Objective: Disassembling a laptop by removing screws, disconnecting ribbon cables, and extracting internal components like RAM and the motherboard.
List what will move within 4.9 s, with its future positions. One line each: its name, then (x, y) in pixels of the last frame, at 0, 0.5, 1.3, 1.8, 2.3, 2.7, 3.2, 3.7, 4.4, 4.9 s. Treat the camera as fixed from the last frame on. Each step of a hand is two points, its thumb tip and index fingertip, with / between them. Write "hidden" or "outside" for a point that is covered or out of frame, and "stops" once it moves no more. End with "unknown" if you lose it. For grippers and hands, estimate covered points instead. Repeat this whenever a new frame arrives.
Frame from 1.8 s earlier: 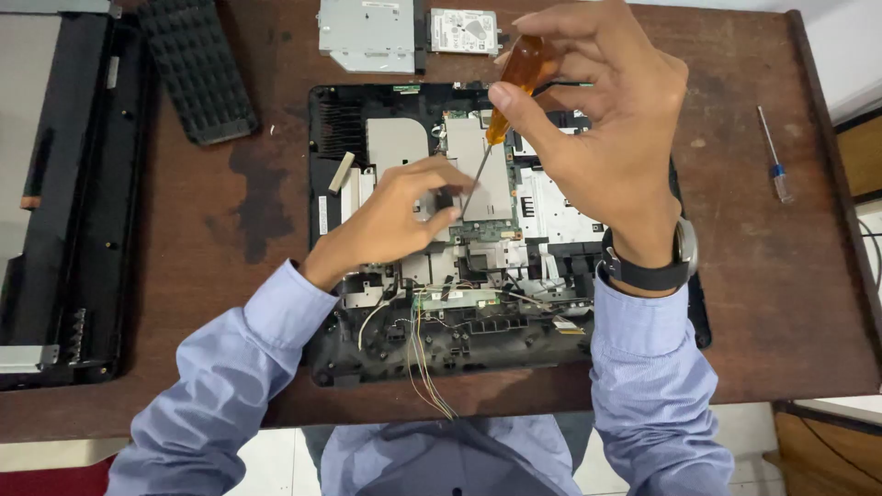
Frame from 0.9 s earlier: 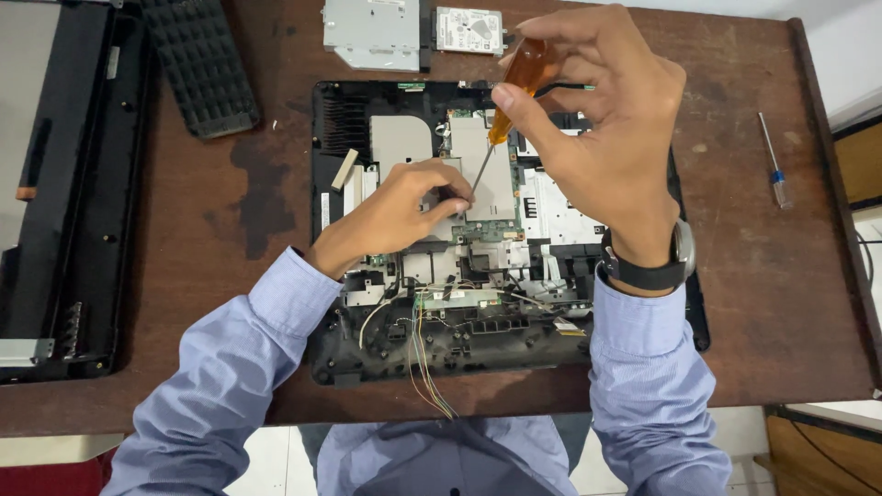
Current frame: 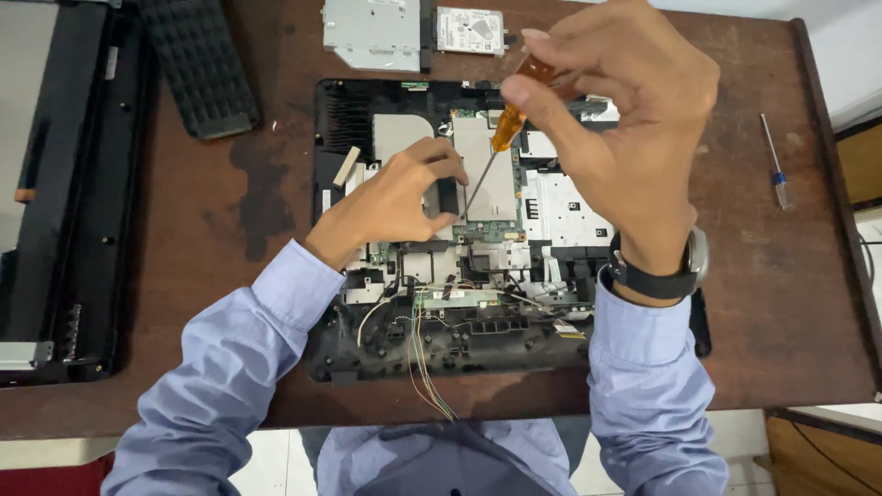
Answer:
orange-handled screwdriver: (504, 134) (510, 133) (511, 148) (496, 159) (506, 147) (509, 147) (512, 151) (515, 152) (522, 137) (521, 135)
left hand: (454, 219)/(463, 187) (460, 221)/(459, 212) (455, 218)/(457, 212) (454, 221)/(459, 213) (456, 215)/(460, 216) (463, 219)/(462, 219) (461, 220)/(461, 216) (463, 223)/(462, 214) (453, 214)/(464, 185) (445, 215)/(464, 165)
right hand: (508, 72)/(534, 52) (508, 68)/(554, 63) (507, 85)/(561, 95) (483, 112)/(517, 94) (509, 88)/(520, 65) (503, 90)/(523, 67) (502, 88)/(537, 93) (507, 91)/(532, 92) (523, 88)/(544, 76) (526, 87)/(534, 76)

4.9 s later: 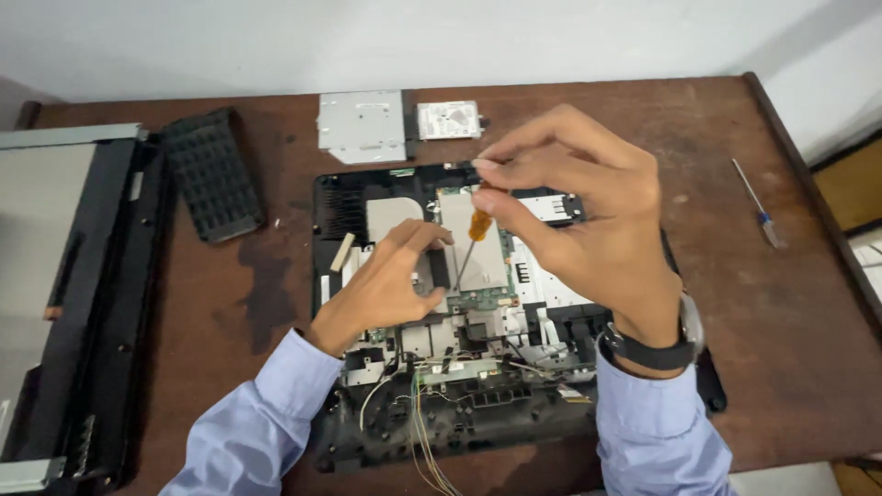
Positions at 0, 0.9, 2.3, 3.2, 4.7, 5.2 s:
left hand: (439, 289)/(451, 241) (438, 303)/(449, 269) (428, 267)/(443, 236) (446, 289)/(451, 281) (432, 287)/(458, 249) (432, 288)/(457, 247)
right hand: (476, 190)/(481, 181) (476, 197)/(489, 186) (477, 195)/(492, 189) (469, 217)/(476, 202) (476, 190)/(488, 182) (481, 192)/(478, 173)

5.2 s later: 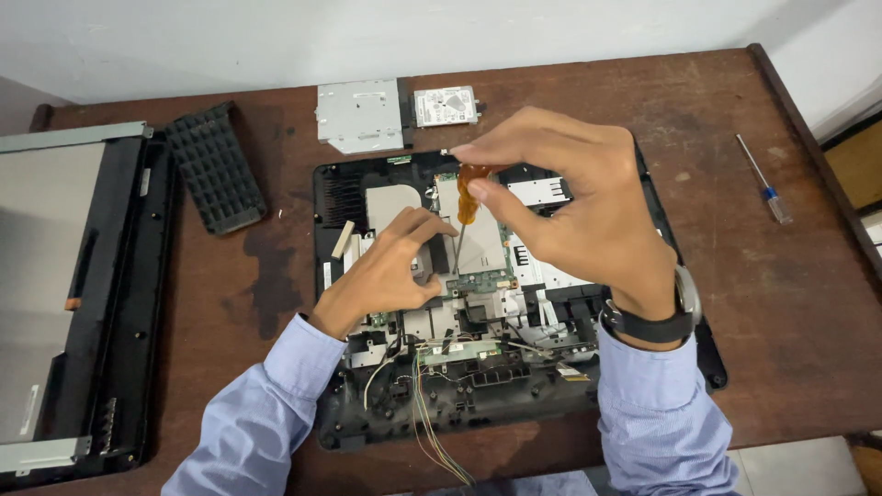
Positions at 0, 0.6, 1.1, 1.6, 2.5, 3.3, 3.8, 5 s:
orange-handled screwdriver: (467, 212) (464, 214) (465, 218) (461, 220) (464, 217) (463, 212) (446, 206) (464, 218)
left hand: (431, 277)/(454, 236) (437, 277)/(452, 249) (435, 274)/(451, 250) (435, 276)/(451, 250) (436, 274)/(451, 250) (438, 275)/(451, 252) (433, 271)/(449, 244) (461, 210)/(481, 189)
right hand: (464, 178)/(460, 159) (448, 184)/(466, 170) (458, 185)/(469, 180) (455, 184)/(458, 163) (451, 175)/(471, 177) (448, 169)/(461, 154) (443, 172)/(436, 148) (449, 175)/(457, 165)

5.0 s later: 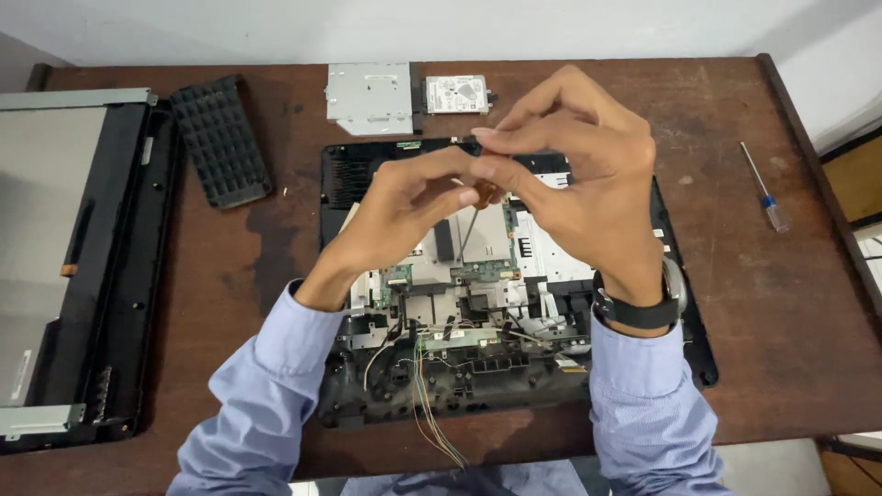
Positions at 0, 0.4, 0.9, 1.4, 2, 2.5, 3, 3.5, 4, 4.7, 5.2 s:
orange-handled screwdriver: (481, 200) (477, 191) (482, 189) (469, 191) (452, 185) (452, 185) (449, 182) (445, 190) (445, 197) (437, 181) (434, 177)
left hand: (476, 193)/(497, 173) (496, 195)/(488, 176) (490, 196)/(499, 176) (494, 227)/(494, 170) (463, 222)/(467, 215) (462, 223)/(464, 216) (462, 222)/(461, 213) (447, 207)/(461, 129) (450, 191)/(450, 186) (457, 209)/(454, 135) (467, 189)/(417, 179)
right hand: (472, 154)/(481, 144) (464, 158)/(476, 136) (477, 155)/(485, 134) (463, 153)/(463, 132) (448, 146)/(447, 122) (449, 148)/(446, 124) (451, 147)/(450, 101) (414, 145)/(462, 154) (417, 147)/(455, 155) (441, 141)/(442, 91) (414, 178)/(419, 139)

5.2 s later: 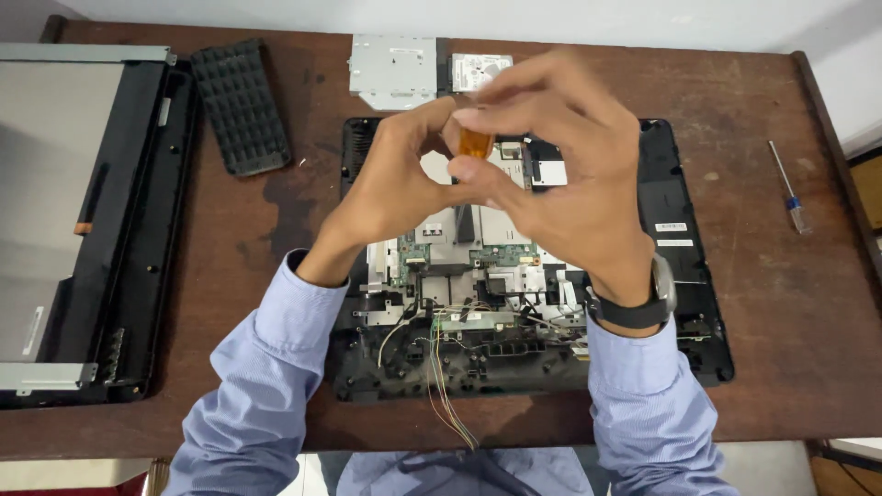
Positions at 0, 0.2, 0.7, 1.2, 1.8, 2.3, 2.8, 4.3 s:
left hand: (499, 177)/(449, 164) (494, 193)/(500, 112) (498, 187)/(497, 159) (499, 173)/(463, 164) (506, 196)/(454, 169) (497, 186)/(473, 172) (488, 187)/(493, 159) (504, 195)/(459, 168)
right hand: (456, 162)/(464, 121) (480, 132)/(481, 89) (496, 117)/(472, 95) (454, 156)/(468, 132) (483, 122)/(494, 67) (491, 127)/(473, 109) (487, 130)/(483, 115) (473, 140)/(474, 115)

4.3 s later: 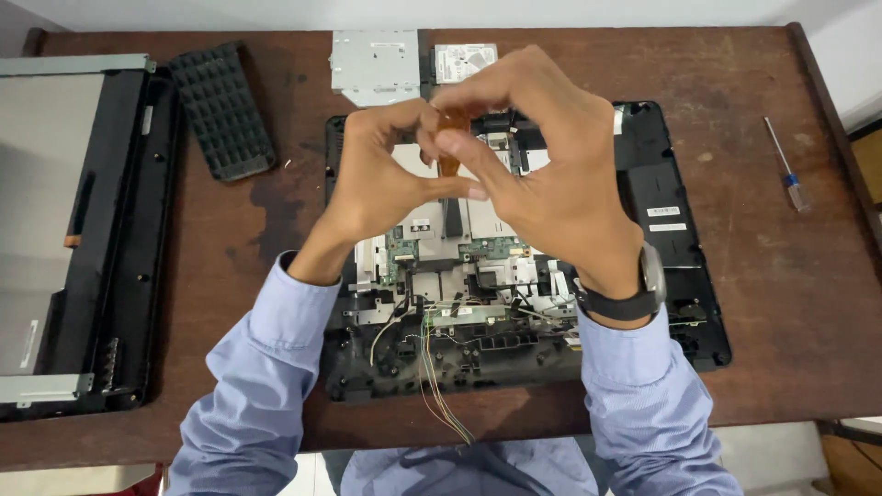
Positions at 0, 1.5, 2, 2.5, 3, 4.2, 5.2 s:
orange-handled screwdriver: (448, 165) (452, 170) (506, 110) (487, 121) (485, 122) (465, 126) (469, 104)
left hand: (486, 187)/(439, 163) (470, 223)/(467, 173) (448, 254)/(449, 194) (443, 265)/(402, 216) (439, 270)/(400, 229) (442, 260)/(404, 234) (475, 105)/(491, 89)
right hand: (441, 134)/(443, 108) (461, 139)/(437, 107) (519, 64)/(530, 38) (494, 79)/(494, 41) (493, 80)/(490, 42) (443, 62)/(470, 62) (452, 46)/(474, 34)

